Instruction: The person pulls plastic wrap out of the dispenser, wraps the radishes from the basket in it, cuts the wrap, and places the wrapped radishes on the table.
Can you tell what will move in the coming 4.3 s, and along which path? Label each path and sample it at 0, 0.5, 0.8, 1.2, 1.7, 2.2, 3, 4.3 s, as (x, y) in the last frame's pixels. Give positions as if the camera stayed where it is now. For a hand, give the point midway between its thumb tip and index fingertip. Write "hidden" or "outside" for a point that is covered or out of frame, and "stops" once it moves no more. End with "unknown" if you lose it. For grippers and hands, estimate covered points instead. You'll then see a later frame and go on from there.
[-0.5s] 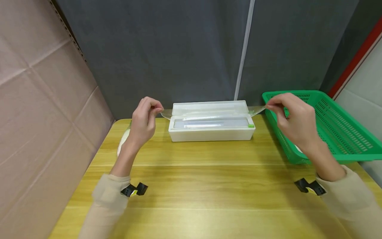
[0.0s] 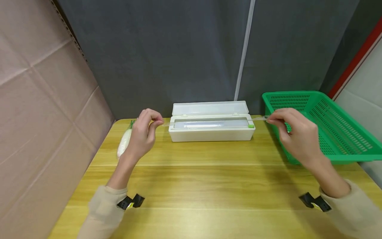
clear plastic wrap sheet: (213, 123) (213, 127) (213, 132) (211, 141) (210, 148) (213, 152) (212, 154) (212, 155)
left hand: (161, 121) (162, 131) (162, 138) (164, 147) (167, 160) (171, 170) (175, 178) (178, 181)
right hand: (272, 119) (273, 126) (269, 135) (256, 151) (251, 167) (255, 176) (252, 179) (249, 176)

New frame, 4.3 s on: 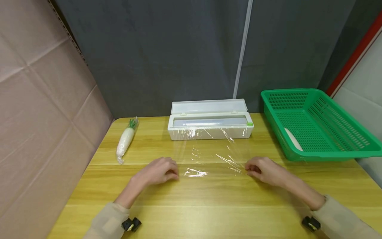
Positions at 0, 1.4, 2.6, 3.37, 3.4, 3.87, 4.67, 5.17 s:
white radish with green top: (293, 139) (293, 139) (293, 139) (293, 139) (293, 139) (293, 134) (294, 130) (296, 121)
left hand: (177, 180) (179, 171) stops
right hand: (247, 173) (256, 151) (289, 119) unknown

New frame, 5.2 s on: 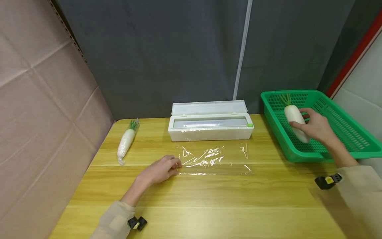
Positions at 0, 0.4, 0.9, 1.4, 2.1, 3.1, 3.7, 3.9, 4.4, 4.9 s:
white radish with green top: (296, 122) (293, 115) (280, 112) (255, 114) (226, 129) (211, 148) stops
right hand: (298, 117) (294, 110) (279, 107) (255, 114) (228, 131) (212, 149) (212, 150) (211, 151) (213, 149) (224, 147)

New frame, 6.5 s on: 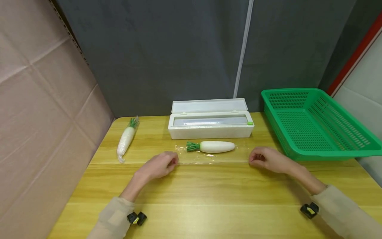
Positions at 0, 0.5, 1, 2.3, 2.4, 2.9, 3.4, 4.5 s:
clear plastic wrap sheet: (213, 152) (213, 146) (213, 143) (212, 139) stops
left hand: (176, 166) (176, 156) (176, 152) (180, 138) stops
right hand: (252, 164) (253, 154) (253, 145) (248, 137) stops

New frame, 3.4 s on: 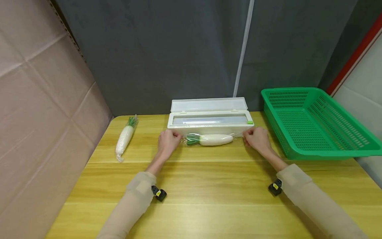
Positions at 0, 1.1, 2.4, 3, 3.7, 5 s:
left hand: (180, 137) (180, 136) (192, 138) (192, 136) (199, 128) (233, 126)
right hand: (247, 137) (247, 136) (234, 137) (240, 133) (247, 123) (245, 123)

